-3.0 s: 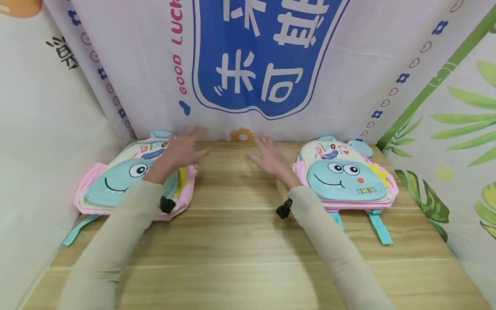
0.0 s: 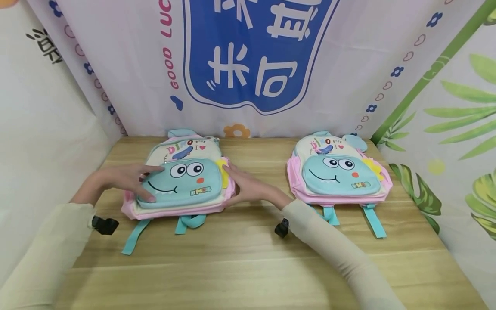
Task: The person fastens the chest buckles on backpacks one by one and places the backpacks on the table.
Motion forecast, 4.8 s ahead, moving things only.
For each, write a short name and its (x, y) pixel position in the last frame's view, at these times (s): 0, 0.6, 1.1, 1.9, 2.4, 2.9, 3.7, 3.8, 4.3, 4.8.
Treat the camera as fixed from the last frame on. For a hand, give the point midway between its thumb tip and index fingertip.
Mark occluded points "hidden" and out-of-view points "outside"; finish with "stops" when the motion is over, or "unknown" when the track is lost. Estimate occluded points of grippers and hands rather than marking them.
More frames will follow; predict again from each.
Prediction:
pink and teal dinosaur backpack: (181, 177) (204, 176) (222, 175) (236, 173) (250, 168) (258, 162) (254, 156) (250, 157) (237, 159) (232, 159)
left hand: (154, 183) (179, 185) (197, 182) (209, 181) (223, 178) (234, 176) (243, 177) (241, 179) (202, 137) (201, 122)
right hand: (216, 184) (239, 182) (255, 183) (269, 176) (279, 153) (274, 133) (238, 123) (232, 124) (210, 127) (204, 129)

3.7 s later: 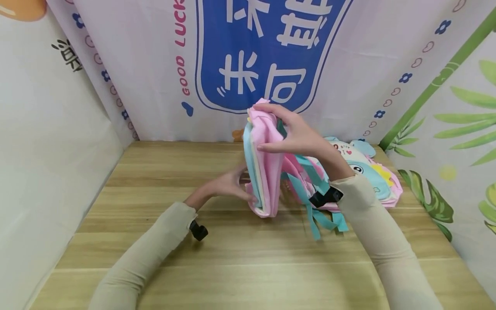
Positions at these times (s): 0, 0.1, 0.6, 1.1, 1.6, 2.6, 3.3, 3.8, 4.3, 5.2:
pink and teal dinosaur backpack: (263, 160) (260, 161) (247, 162) (243, 162) (234, 162) (228, 175) (239, 179) stops
left hand: (252, 181) (251, 182) (213, 141) (213, 126) (206, 127) (184, 156) (189, 183) (194, 186) (213, 159) (264, 183)
right hand: (249, 128) (244, 128) (222, 131) (216, 133) (226, 145) (259, 188) (267, 191) (270, 188) (270, 189) unknown

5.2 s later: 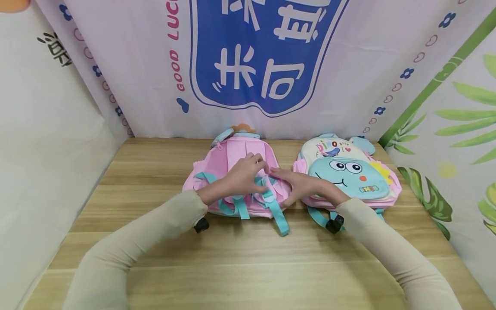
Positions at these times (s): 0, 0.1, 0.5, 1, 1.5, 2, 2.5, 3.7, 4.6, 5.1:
left hand: (260, 182) (260, 183) (257, 183) (258, 182) (251, 181) (239, 171) (231, 170) stops

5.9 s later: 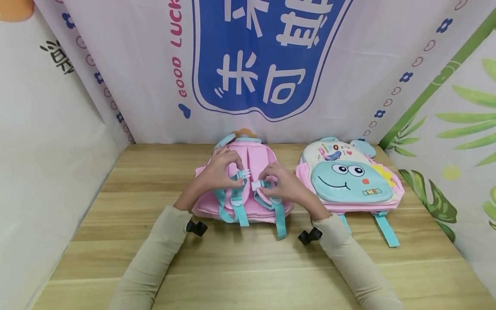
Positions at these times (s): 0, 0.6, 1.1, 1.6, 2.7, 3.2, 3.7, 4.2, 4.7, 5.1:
right hand: (253, 186) (256, 176) stops

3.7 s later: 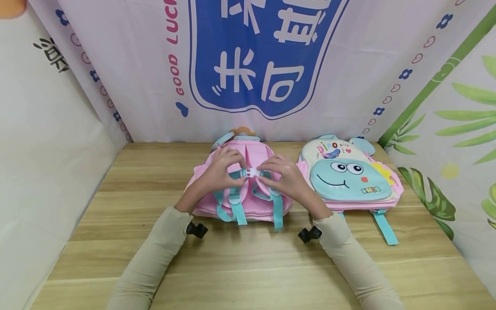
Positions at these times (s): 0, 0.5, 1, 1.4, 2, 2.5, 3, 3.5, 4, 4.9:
left hand: (238, 175) (239, 175) (239, 174) (239, 175) (240, 175) (241, 175) (241, 175) (241, 176) (238, 183) (237, 188)
right hand: (251, 175) (251, 174) (251, 174) (251, 174) (250, 175) (251, 175) (250, 174) (248, 175) (246, 182) (245, 187)

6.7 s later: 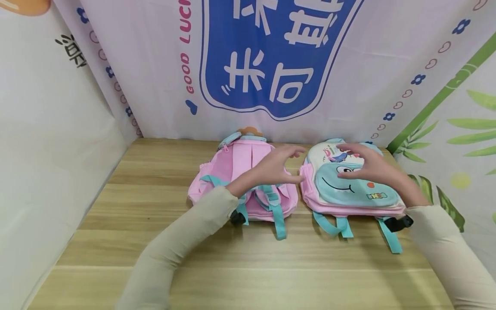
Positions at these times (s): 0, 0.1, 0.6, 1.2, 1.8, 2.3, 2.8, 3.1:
left hand: (298, 166) (303, 168) (319, 181) (319, 188) (314, 191) stops
right hand: (330, 162) (337, 164) (365, 174) (381, 182) (386, 187) (387, 192) (387, 191) (390, 183)

